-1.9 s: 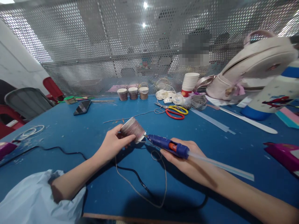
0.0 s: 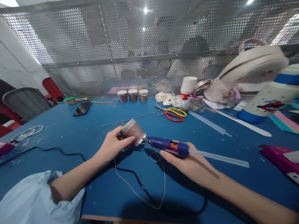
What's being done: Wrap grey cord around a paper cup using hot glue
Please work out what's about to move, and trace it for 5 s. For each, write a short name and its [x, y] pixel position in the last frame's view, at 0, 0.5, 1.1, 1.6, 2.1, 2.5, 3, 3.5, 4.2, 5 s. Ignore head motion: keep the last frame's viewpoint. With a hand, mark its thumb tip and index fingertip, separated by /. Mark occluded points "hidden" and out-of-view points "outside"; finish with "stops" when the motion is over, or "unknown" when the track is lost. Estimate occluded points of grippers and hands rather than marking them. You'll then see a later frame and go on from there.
cord-wrapped paper cup: [134, 131] [134, 132] [132, 131] [130, 130] [132, 132] [135, 135] [136, 136] [136, 136] stops
blue hot glue gun: [168, 146] [163, 152] [178, 129] [172, 129] stops
grey cord: [149, 203] [148, 205] [151, 199] stops
left hand: [135, 138]/[130, 135] [137, 137]/[131, 137] [134, 135]/[130, 135] [133, 135]/[128, 135] [134, 138]/[126, 139] [136, 142]/[129, 142] [138, 143]/[132, 142] [137, 143]/[132, 142] [138, 145]/[132, 143] [136, 144]/[134, 139]
right hand: [161, 150]/[166, 158] [157, 156]/[165, 165] [169, 135]/[170, 144] [185, 140]/[202, 149] [142, 147]/[144, 146] [146, 146]/[146, 149] [148, 144]/[148, 147] [150, 142]/[150, 146] stops

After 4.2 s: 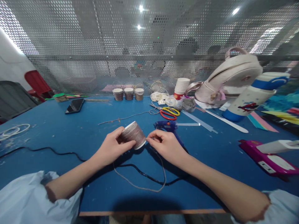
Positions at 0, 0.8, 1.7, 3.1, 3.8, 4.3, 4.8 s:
cord-wrapped paper cup: [135, 135] [134, 136] [134, 132] [134, 134] [134, 132] [130, 131] [128, 129]
left hand: [136, 142]/[130, 140] [134, 141]/[132, 136] [133, 139]/[131, 128] [139, 139]/[130, 140] [137, 140]/[130, 140] [134, 133]/[129, 134] [132, 133]/[128, 133]
right hand: [147, 139]/[149, 143] [147, 138]/[149, 142] [144, 139]/[140, 135] [146, 141]/[144, 144] [147, 143]/[149, 149] [167, 145]/[171, 150] [161, 130]/[164, 135]

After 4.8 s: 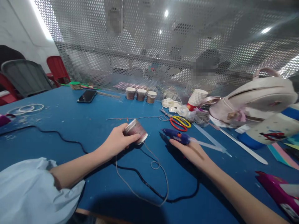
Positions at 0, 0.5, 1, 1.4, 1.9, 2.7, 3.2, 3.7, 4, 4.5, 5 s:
blue hot glue gun: [177, 136] [173, 157] [171, 157] [170, 159] [170, 159] [168, 165] [167, 165] [169, 163] [169, 163] [169, 164] [168, 166]
grey cord: [150, 202] [145, 208] [145, 210] stops
left hand: [140, 135]/[135, 135] [141, 137]/[134, 137] [142, 138]/[135, 138] [143, 138]/[135, 138] [141, 139]/[135, 139] [142, 140]/[136, 140] stops
right hand: [170, 139]/[172, 145] [165, 161]/[168, 167] [164, 162]/[168, 169] [164, 162]/[169, 171] [164, 162]/[168, 169] [163, 170]/[164, 171] [162, 169]/[163, 170] [164, 166]/[165, 170] [164, 166]/[165, 171] [163, 169]/[164, 172] [163, 170]/[164, 174]

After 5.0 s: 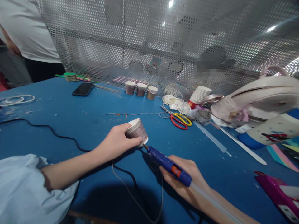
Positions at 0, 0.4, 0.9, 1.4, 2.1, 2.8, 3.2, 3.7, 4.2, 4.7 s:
right hand: [163, 169]/[164, 173] [162, 172]/[163, 173] [163, 169]/[163, 173] [166, 163]/[170, 172] [164, 169]/[165, 173] [166, 168]/[168, 174] [165, 169]/[167, 174] [165, 169]/[167, 175] [165, 169]/[167, 175] [167, 164]/[174, 175]

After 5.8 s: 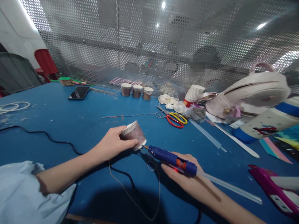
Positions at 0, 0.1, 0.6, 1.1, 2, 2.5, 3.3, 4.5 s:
blue hot glue gun: [172, 160] [173, 158] [176, 157] [175, 157] [172, 162] [174, 158] [174, 160] [181, 143]
right hand: [163, 162]/[172, 172] [163, 163]/[174, 171] [164, 162]/[175, 171] [164, 161]/[171, 170] [163, 164]/[172, 174] [164, 161]/[173, 171] [164, 163]/[176, 172] [171, 146]/[176, 161]

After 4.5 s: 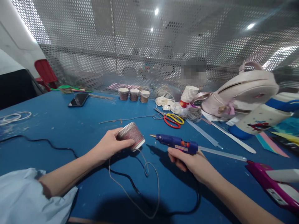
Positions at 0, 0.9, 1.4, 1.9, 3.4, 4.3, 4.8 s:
cord-wrapped paper cup: [132, 136] [126, 128] [124, 127] [126, 130] [128, 133] [130, 128] [125, 126]
blue hot glue gun: [177, 143] [171, 137] stops
grey cord: [143, 212] [137, 199] [135, 196] [135, 199] [135, 199] [135, 198] [135, 201]
left hand: [135, 141]/[131, 140] [129, 134]/[126, 133] [127, 133]/[120, 133] [128, 136]/[125, 134] [129, 140]/[127, 138] [129, 138]/[128, 129] [128, 132]/[124, 129]
right hand: [167, 147]/[173, 161] [183, 148]/[184, 149] [129, 142]/[131, 141] [135, 140]/[133, 142] [140, 139]/[138, 142] [142, 132]/[136, 132] [147, 134]/[145, 128]

